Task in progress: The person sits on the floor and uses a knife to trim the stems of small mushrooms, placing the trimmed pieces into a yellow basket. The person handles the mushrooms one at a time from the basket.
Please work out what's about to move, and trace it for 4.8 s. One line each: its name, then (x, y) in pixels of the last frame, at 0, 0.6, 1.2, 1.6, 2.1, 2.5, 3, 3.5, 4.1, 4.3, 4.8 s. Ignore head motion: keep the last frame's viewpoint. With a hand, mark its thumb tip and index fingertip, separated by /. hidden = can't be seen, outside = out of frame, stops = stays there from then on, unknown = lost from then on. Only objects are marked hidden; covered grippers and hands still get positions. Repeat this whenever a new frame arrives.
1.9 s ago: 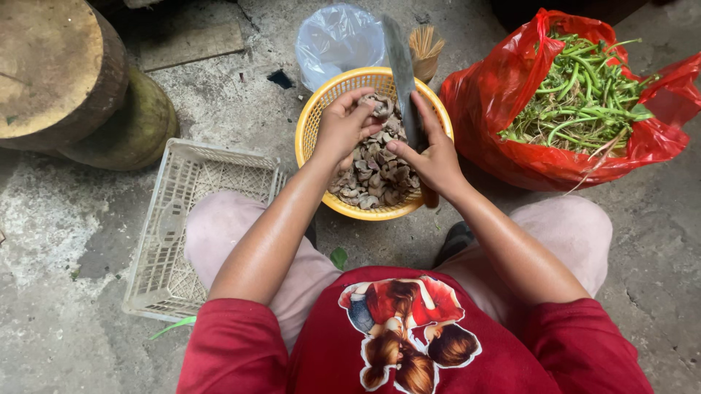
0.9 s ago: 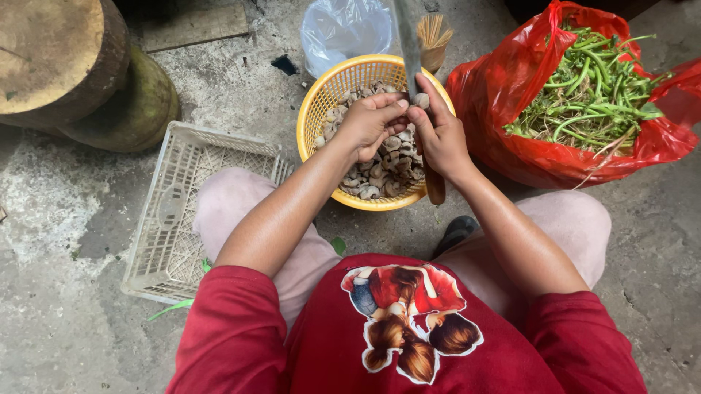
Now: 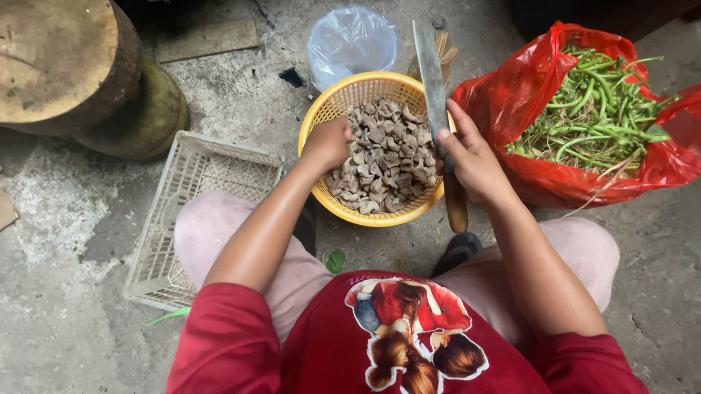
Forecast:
large knife with wooden handle: (439, 123) (436, 98) (430, 103) (427, 110) (437, 103) (430, 106) (418, 113) (407, 146) (401, 137) (394, 134) (405, 129)
grey-brown mushroom piece: hidden (408, 123) (420, 124) (406, 111) (427, 130) (427, 126) (425, 132) hidden hidden hidden hidden
grey-brown mushroom piece: hidden hidden hidden hidden hidden hidden hidden hidden (368, 156) (386, 163) (392, 138)
left hand: (345, 144)/(349, 134) (399, 128)/(404, 95) (411, 136)/(417, 108) (394, 113)/(388, 100) (414, 134)/(424, 119) (413, 128)/(420, 115) (412, 130)/(415, 124) (373, 155)/(348, 151) (364, 161)/(370, 131) (373, 164)/(372, 138) (391, 146)/(385, 110)
right hand: (440, 134)/(446, 102) (407, 156)/(450, 85) (422, 136)/(441, 94) (420, 136)/(435, 100) (414, 137)/(452, 84) (411, 132)/(440, 83) (408, 134)/(426, 92) (406, 135)/(406, 119) (387, 179)/(403, 111) (386, 181)/(400, 116) (406, 146)/(407, 111)

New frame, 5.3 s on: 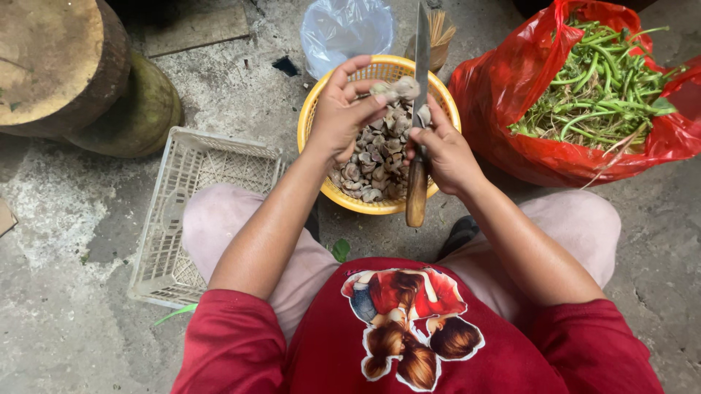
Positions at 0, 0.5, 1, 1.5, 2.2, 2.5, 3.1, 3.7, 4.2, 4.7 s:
large knife with wooden handle: (419, 109) (418, 103) (398, 113) (417, 129) (416, 92) (406, 101) (436, 91) (428, 85) (409, 107) (423, 122)
grey-brown mushroom piece: (394, 91) (415, 104) (407, 105) hidden hidden hidden hidden hidden hidden hidden
grey-brown mushroom piece: hidden hidden hidden hidden (404, 119) (407, 138) (396, 83) (422, 96) hidden hidden
left hand: (382, 99)/(367, 60) (408, 116)/(393, 73) (387, 106)/(363, 63) (353, 125)/(355, 123) (393, 127)/(401, 114) (397, 142)/(407, 137) (388, 86)/(385, 73) (411, 106)/(421, 92) (385, 85)/(389, 80) (341, 149)/(343, 146)
right hand: (416, 126)/(419, 94) (417, 106)/(415, 80) (405, 107)/(393, 105) (438, 103)/(408, 107) (406, 141)/(418, 79) (404, 161)/(411, 89) (428, 115)/(443, 73) (421, 102)/(433, 64) (411, 111)/(403, 88) (433, 108)/(429, 86)

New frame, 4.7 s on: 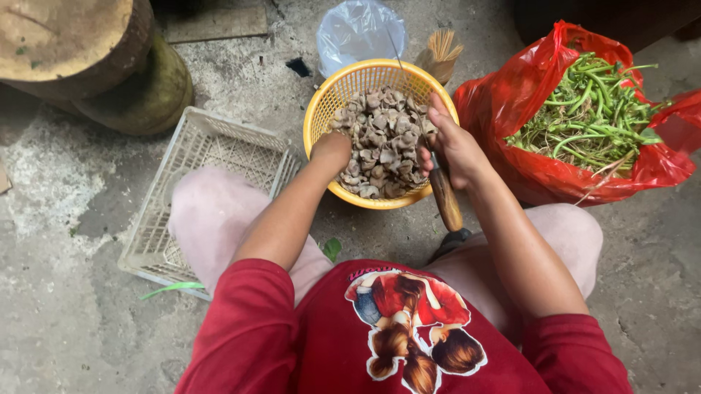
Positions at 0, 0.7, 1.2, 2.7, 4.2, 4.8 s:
large knife with wooden handle: (422, 126) (472, 104) (426, 101) (409, 119) (428, 110) (444, 103)
grey-brown mushroom piece: hidden hidden (403, 122) (389, 98) hidden hidden
left hand: (341, 149)/(343, 146) (341, 132)/(340, 130) (398, 127)/(399, 111) (376, 103)/(382, 92) (349, 150)/(347, 150) (349, 154)/(351, 147)
right hand: (432, 112)/(430, 94) (469, 133)/(491, 79) (406, 137)/(437, 77) (408, 124)/(413, 98) (410, 138)/(436, 82) (426, 124)/(459, 75)

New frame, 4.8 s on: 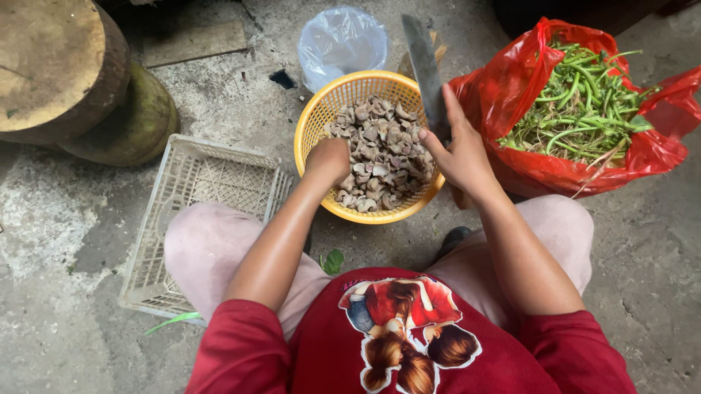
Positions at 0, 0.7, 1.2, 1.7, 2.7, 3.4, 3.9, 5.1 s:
large knife with wooden handle: (436, 112) (400, 130) (399, 124) (408, 135) (405, 117) (453, 92) (485, 117) (449, 132)
grey-brown mushroom piece: hidden (391, 140) (392, 129) (382, 103) (401, 120) hidden hidden hidden
left hand: (344, 165)/(345, 157) (389, 151)/(376, 124) (390, 133)/(371, 117) (366, 109)/(371, 98) (387, 122)/(368, 89) (403, 191)/(421, 170) (374, 169)/(384, 144) (396, 124)/(403, 101)
right hand: (420, 134)/(448, 82) (394, 159)/(404, 107) (399, 135)/(401, 103) (415, 134)/(405, 118) (400, 126)/(403, 95) (448, 113)/(467, 72) (468, 133)/(505, 85) (452, 139)/(456, 110)

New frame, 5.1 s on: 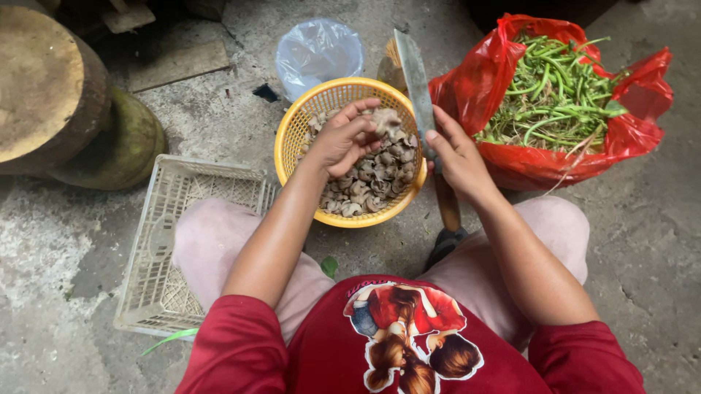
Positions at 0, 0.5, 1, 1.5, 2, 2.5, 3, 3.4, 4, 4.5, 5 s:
large knife with wooden handle: (426, 129) (389, 96) (371, 111) (381, 134) (384, 115) (392, 124) (402, 137) (459, 128) (427, 113) (398, 102) (378, 128)
grey-brown mushroom piece: (382, 120) (374, 111) (367, 123) (372, 117) (382, 115) (387, 115) hidden hidden hidden hidden hidden
grey-brown mushroom piece: hidden hidden hidden hidden hidden hidden hidden hidden (385, 119) (392, 125) (333, 94)
left hand: (374, 126)/(379, 103) (366, 124)/(361, 90) (364, 137)/(364, 112) (360, 121)/(361, 111) (373, 122)/(377, 121) (385, 123)/(390, 116) (356, 118)/(347, 99) (374, 124)/(378, 111) (371, 121)/(370, 117) (375, 128)/(372, 120) (336, 108)/(326, 94)
right hand: (428, 135)/(431, 107) (375, 126)/(400, 82) (370, 125)/(373, 90) (390, 125)/(376, 116) (390, 116)/(384, 93) (400, 112)/(384, 102) (424, 107)/(403, 111) (486, 99)/(457, 91) (401, 158)/(435, 100) (391, 130)/(405, 90) (383, 130)/(377, 104)

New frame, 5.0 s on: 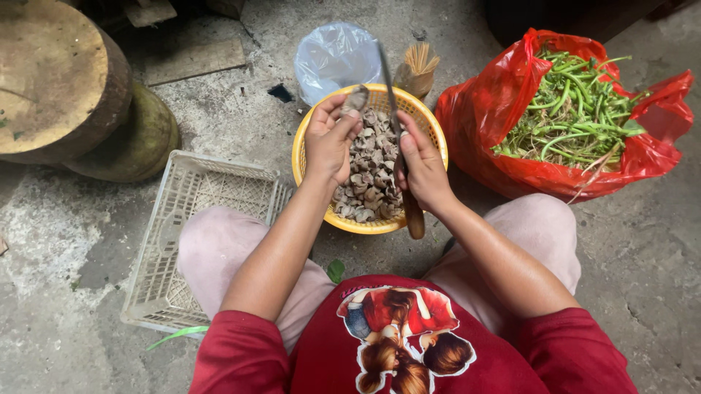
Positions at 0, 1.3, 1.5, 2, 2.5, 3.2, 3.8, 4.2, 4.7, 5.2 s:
large knife with wooden handle: (398, 137) (410, 155) (446, 143) (495, 141) (433, 153) (419, 126) (413, 137) (411, 139) (408, 172) (425, 147)
grey-brown mushroom piece: hidden hidden hidden hidden (416, 166) (412, 143) (410, 143) (413, 138) hidden hidden
left hand: (355, 115)/(346, 100) (373, 122)/(364, 109) (384, 134)/(366, 110) (420, 183)/(425, 179) (419, 167)/(413, 161) (402, 158)/(408, 153) (400, 157)/(406, 143) (403, 152)/(406, 140) (363, 187)/(360, 183) (377, 200)/(367, 200)
right hand: (403, 139)/(397, 113) (425, 122)/(404, 112) (478, 102)/(436, 98) (529, 122)/(499, 112) (417, 184)/(438, 125) (413, 143)/(422, 108) (404, 155)/(416, 113) (409, 144)/(409, 117) (420, 143)/(416, 129) (444, 127)/(436, 110)

